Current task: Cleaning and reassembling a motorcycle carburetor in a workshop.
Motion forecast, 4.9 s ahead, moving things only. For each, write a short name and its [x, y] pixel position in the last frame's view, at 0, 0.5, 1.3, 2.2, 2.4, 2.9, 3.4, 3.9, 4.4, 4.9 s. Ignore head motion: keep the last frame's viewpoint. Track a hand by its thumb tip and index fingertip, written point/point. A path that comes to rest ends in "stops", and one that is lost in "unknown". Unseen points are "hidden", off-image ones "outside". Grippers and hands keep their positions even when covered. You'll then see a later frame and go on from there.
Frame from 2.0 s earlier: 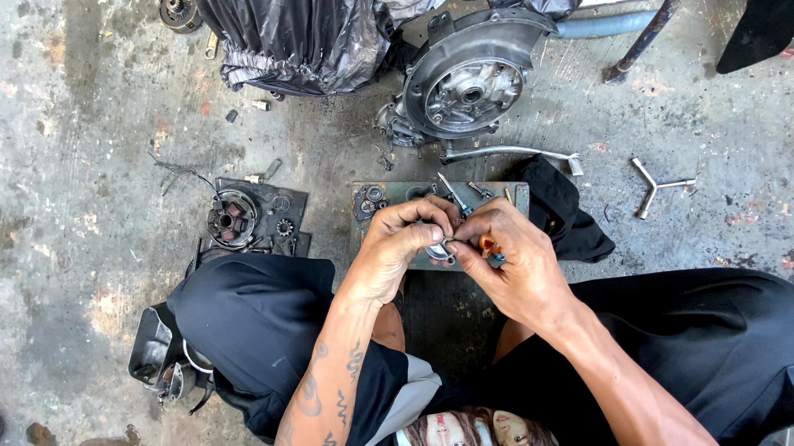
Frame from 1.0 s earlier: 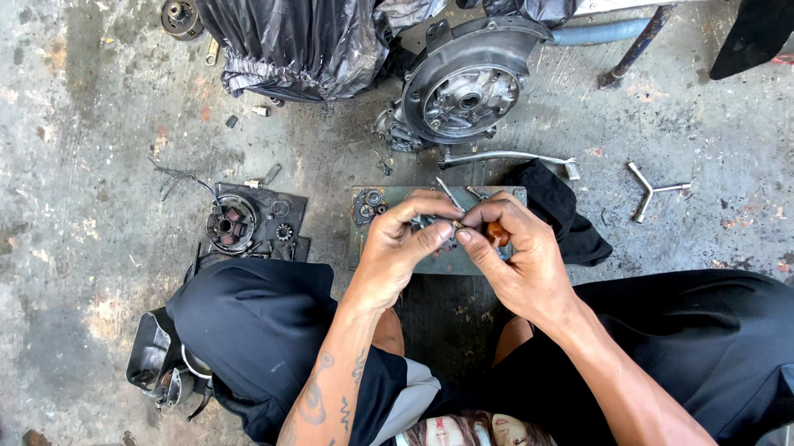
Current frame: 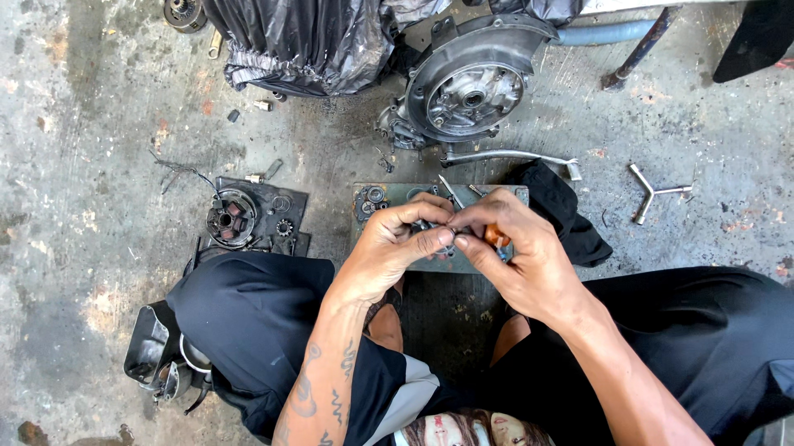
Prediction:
grey metal carburetor cover: [431, 233] [406, 236] [339, 223] [412, 115] [405, 116] [382, 140] [373, 138] [388, 140] [384, 140] [395, 142]
orange plastic carburetor float: [496, 235] [467, 219] [393, 194] [479, 77] [472, 84] [458, 100] [449, 106] [456, 103] [455, 110] [464, 103]
tiny float needle valve: [454, 230] [423, 226] [357, 196] [458, 67] [451, 64] [431, 95] [418, 95] [430, 96] [430, 93] [443, 98]
left hand: [453, 234]/[459, 223] [418, 231]/[428, 223] [349, 201]/[355, 199] [458, 71]/[455, 57] [449, 73]/[445, 56] [430, 104]/[426, 90] [418, 100]/[414, 89] [427, 100]/[423, 88] [424, 100]/[424, 87] [438, 105]/[436, 90]
right hand: [458, 235]/[451, 215] [427, 235]/[428, 221] [385, 214]/[378, 175] [487, 72]/[479, 39] [476, 88]/[472, 50] [471, 102]/[468, 71] [455, 115]/[457, 83] [455, 110]/[457, 77] [457, 115]/[453, 92] [464, 111]/[460, 89]

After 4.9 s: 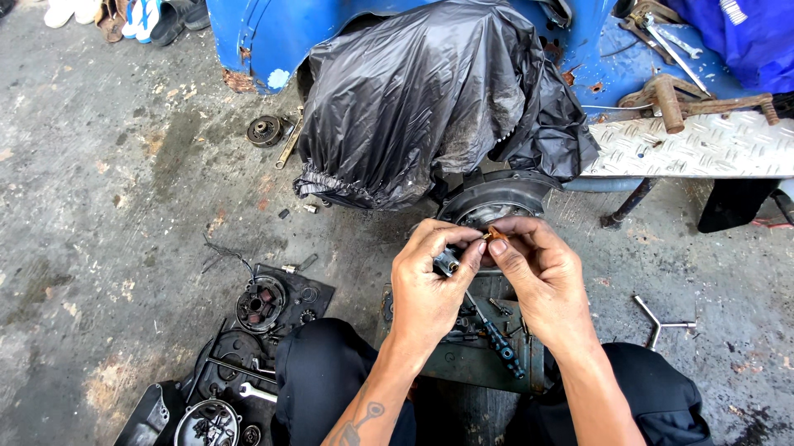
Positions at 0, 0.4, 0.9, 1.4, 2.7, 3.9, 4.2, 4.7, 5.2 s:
grey metal carburetor cover: [447, 261] [447, 262] [443, 259] [447, 262] [462, 245] [451, 250] [451, 249] [446, 247] [442, 245]
orange plastic carburetor float: [496, 238] [497, 238] [506, 242] [533, 239] [524, 258] [528, 254] [515, 244] [509, 240] [484, 242]
left hand: [481, 240]/[480, 230] [482, 244]/[481, 234] [480, 240]/[480, 233] [476, 239]/[476, 234] [460, 256]/[479, 223] [480, 248]/[480, 241] [478, 245]/[478, 241] [474, 240]/[472, 234] [468, 238]/[466, 232]
right hand: [496, 244]/[493, 228] [497, 244]/[494, 224] [500, 245]/[496, 231] [519, 241]/[505, 227] [487, 247]/[488, 237] [493, 250]/[491, 245] [513, 252]/[497, 229] [526, 229]/[497, 211] [489, 244]/[482, 220]

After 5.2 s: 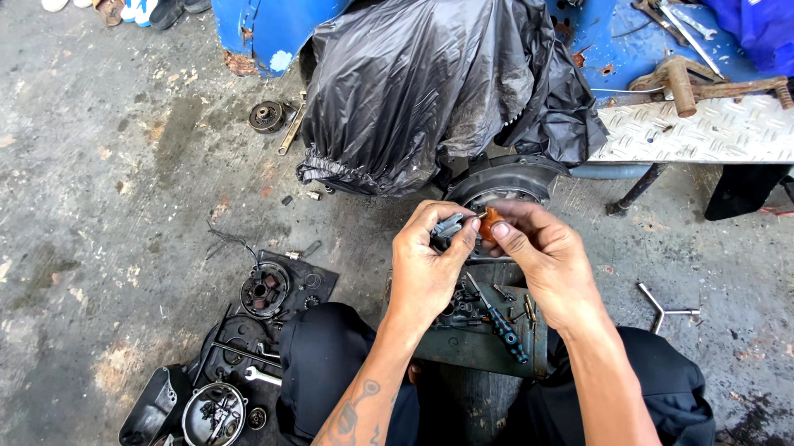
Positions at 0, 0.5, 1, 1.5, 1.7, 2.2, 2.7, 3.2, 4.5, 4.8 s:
left hand: [474, 221]/[472, 215] [473, 221]/[470, 214] [477, 225]/[473, 217] [477, 224]/[477, 217] [478, 224]/[476, 218] [472, 238]/[483, 208] [473, 241]/[484, 200] [474, 238]/[483, 198] [479, 230]/[479, 207] [481, 235]/[478, 211]

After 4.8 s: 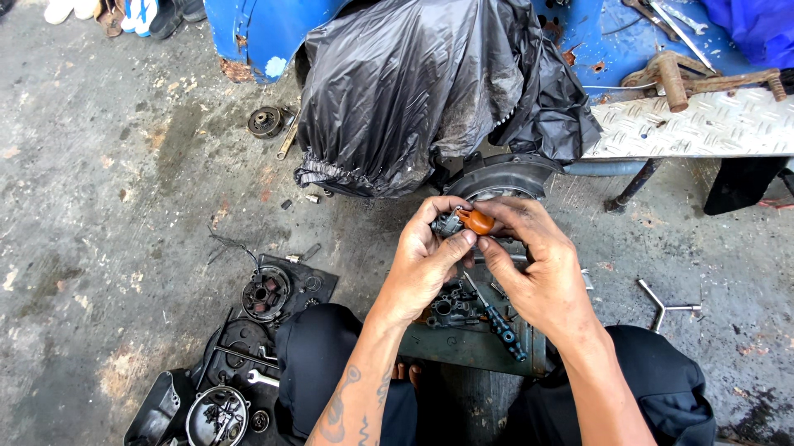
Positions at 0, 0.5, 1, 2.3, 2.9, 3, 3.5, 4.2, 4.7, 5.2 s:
grey metal carburetor cover: [449, 225] [449, 226] [428, 223] [370, 263] [372, 264] [373, 263] [402, 273] [435, 280] stops
orange plastic carburetor float: [478, 221] [478, 220] [452, 213] [390, 250] [392, 252] [394, 251] [424, 264] [457, 277] [460, 275] [465, 274]
left hand: [472, 232]/[470, 209] [476, 233]/[472, 204] [452, 233]/[444, 205] [391, 264]/[385, 244] [393, 267]/[387, 246] [395, 266]/[388, 246] [423, 282]/[419, 254] [455, 294]/[456, 265] [459, 293]/[462, 262] [462, 291]/[463, 264]
right hand: [482, 235]/[479, 202] [486, 236]/[486, 193] [511, 227]/[509, 196] [424, 350]/[425, 332] [427, 352]/[432, 354] [424, 353]/[432, 349] [485, 267]/[479, 261] [469, 292]/[467, 287] [468, 285]/[466, 283] [481, 279]/[478, 275]

